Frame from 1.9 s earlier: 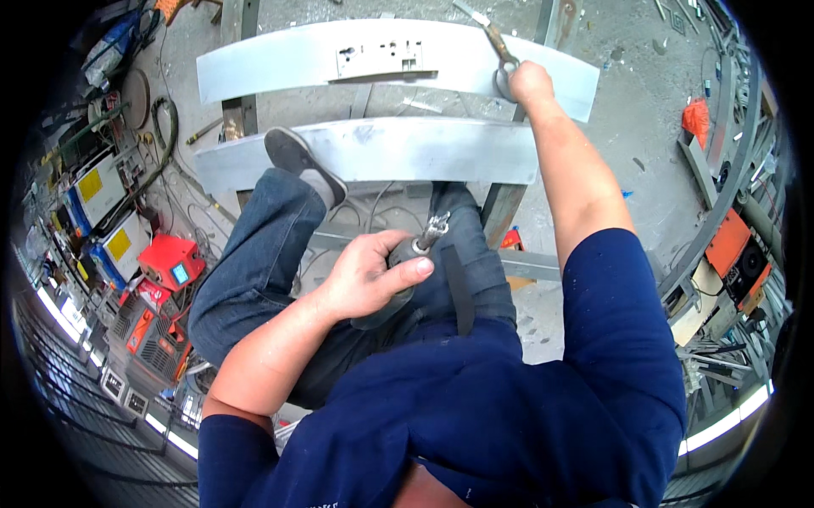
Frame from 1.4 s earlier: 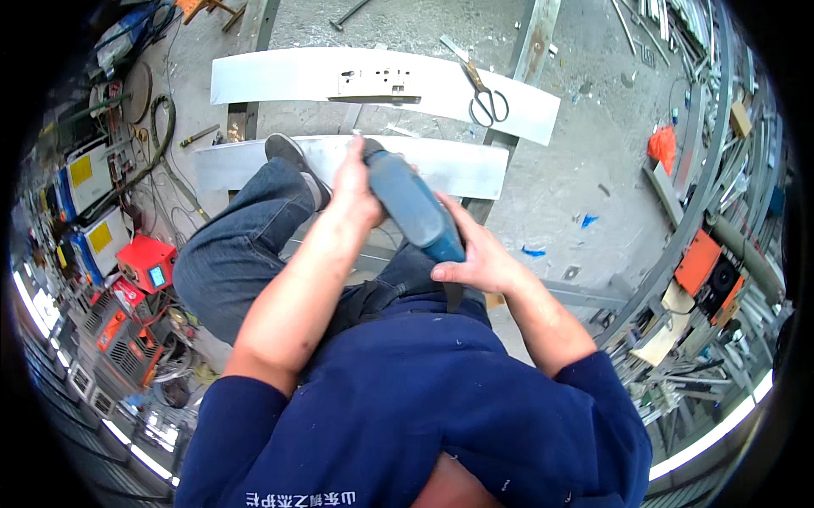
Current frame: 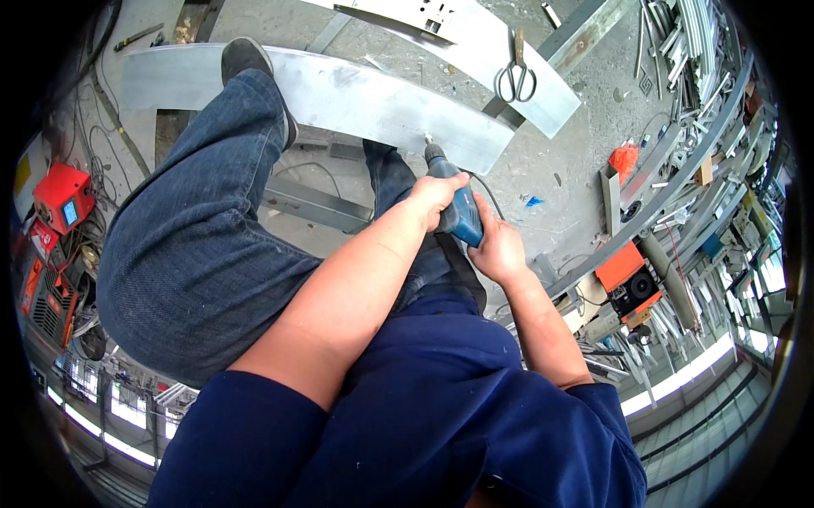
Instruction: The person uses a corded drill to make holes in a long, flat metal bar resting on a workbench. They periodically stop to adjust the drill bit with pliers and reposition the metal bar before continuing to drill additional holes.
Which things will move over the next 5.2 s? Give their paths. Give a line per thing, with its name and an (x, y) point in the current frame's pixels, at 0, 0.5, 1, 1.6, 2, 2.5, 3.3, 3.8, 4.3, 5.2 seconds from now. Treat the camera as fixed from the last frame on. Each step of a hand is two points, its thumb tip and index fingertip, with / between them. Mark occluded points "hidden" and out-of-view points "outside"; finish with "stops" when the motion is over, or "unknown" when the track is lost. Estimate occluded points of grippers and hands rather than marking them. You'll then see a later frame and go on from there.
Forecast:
blue corded drill: (454, 199) (454, 200) (456, 199) (455, 196) (453, 191) (456, 200) (457, 200) (446, 206) (447, 205) (491, 169)
left hand: (467, 173)/(462, 186) (468, 173)/(463, 186) (468, 173)/(462, 186) (467, 168)/(464, 183) (463, 158)/(462, 174) (467, 178)/(457, 187) (468, 179)/(452, 186) (461, 191)/(429, 188) (461, 191)/(427, 187) (491, 143)/(469, 162)
right hand: (478, 247)/(478, 193) (477, 247)/(478, 192) (479, 247)/(479, 192) (474, 242)/(479, 188) (476, 234)/(477, 180) (471, 248)/(481, 194) (476, 247)/(480, 196) (453, 252)/(470, 204) (453, 251)/(471, 202) (522, 205)/(505, 155)

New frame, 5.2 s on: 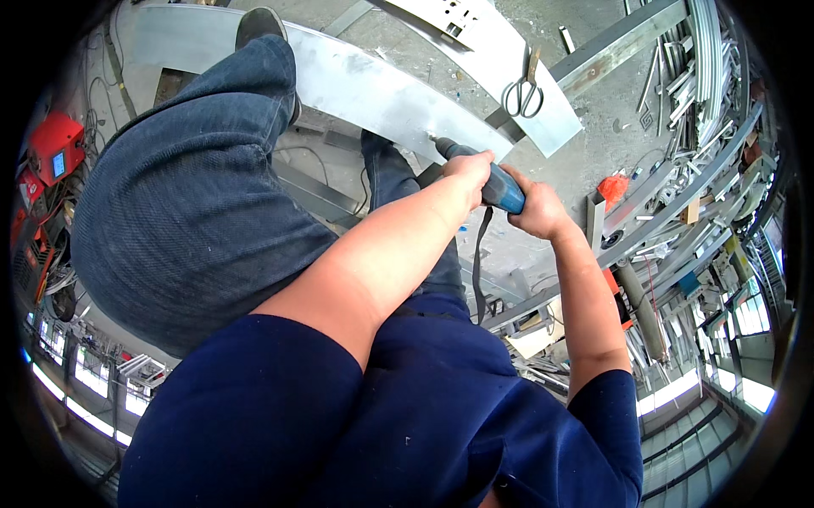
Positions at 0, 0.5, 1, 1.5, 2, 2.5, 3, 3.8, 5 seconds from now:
blue corded drill: (487, 178) (463, 189) (455, 183) (451, 185) (449, 185) (446, 188) (455, 183) (443, 192) (445, 187)
left hand: (491, 152)/(465, 168) (474, 163)/(471, 174) (464, 157)/(464, 170) (463, 156)/(461, 171) (462, 155)/(459, 171) (460, 159)/(457, 174) (464, 155)/(459, 172) (456, 164)/(454, 180) (456, 158)/(458, 175)
right hand: (513, 216)/(503, 166) (486, 230)/(486, 179) (479, 223)/(474, 173) (478, 221)/(472, 173) (473, 224)/(471, 175) (468, 229)/(468, 179) (480, 221)/(475, 172) (467, 232)/(465, 184) (470, 224)/(468, 176)

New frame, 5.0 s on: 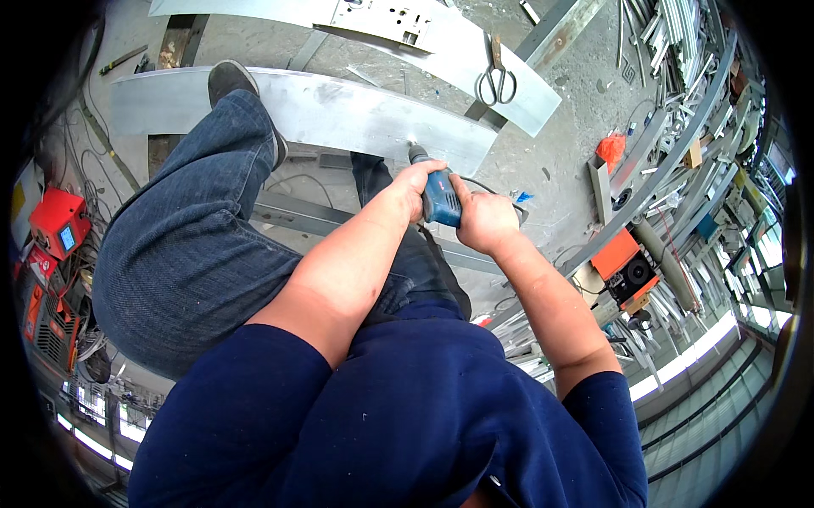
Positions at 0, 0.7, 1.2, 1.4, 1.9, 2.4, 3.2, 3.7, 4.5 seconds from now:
right hand: (467, 222)/(456, 176) (473, 222)/(461, 175) (478, 215)/(462, 170) (481, 212)/(464, 169) (479, 214)/(464, 169) (462, 228)/(455, 182) (475, 213)/(459, 169) (471, 227)/(463, 178) (464, 232)/(463, 176)

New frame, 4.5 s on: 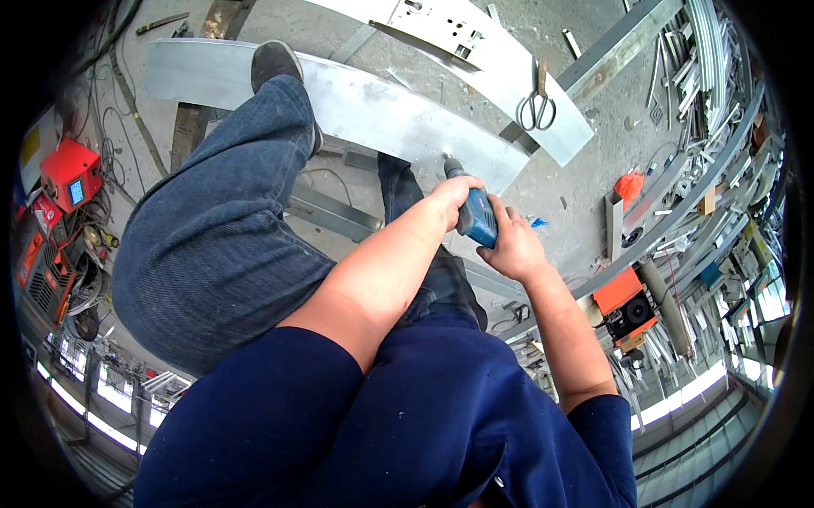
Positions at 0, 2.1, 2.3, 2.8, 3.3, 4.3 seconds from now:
left hand: (483, 181)/(481, 193) (481, 167)/(487, 182) (481, 164)/(488, 179) (475, 170)/(483, 185) (469, 177)/(477, 193) (475, 167)/(484, 181)
right hand: (487, 251)/(495, 196) (509, 229)/(498, 184) (514, 222)/(497, 178) (504, 233)/(491, 188) (494, 240)/(485, 193) (507, 228)/(490, 183)

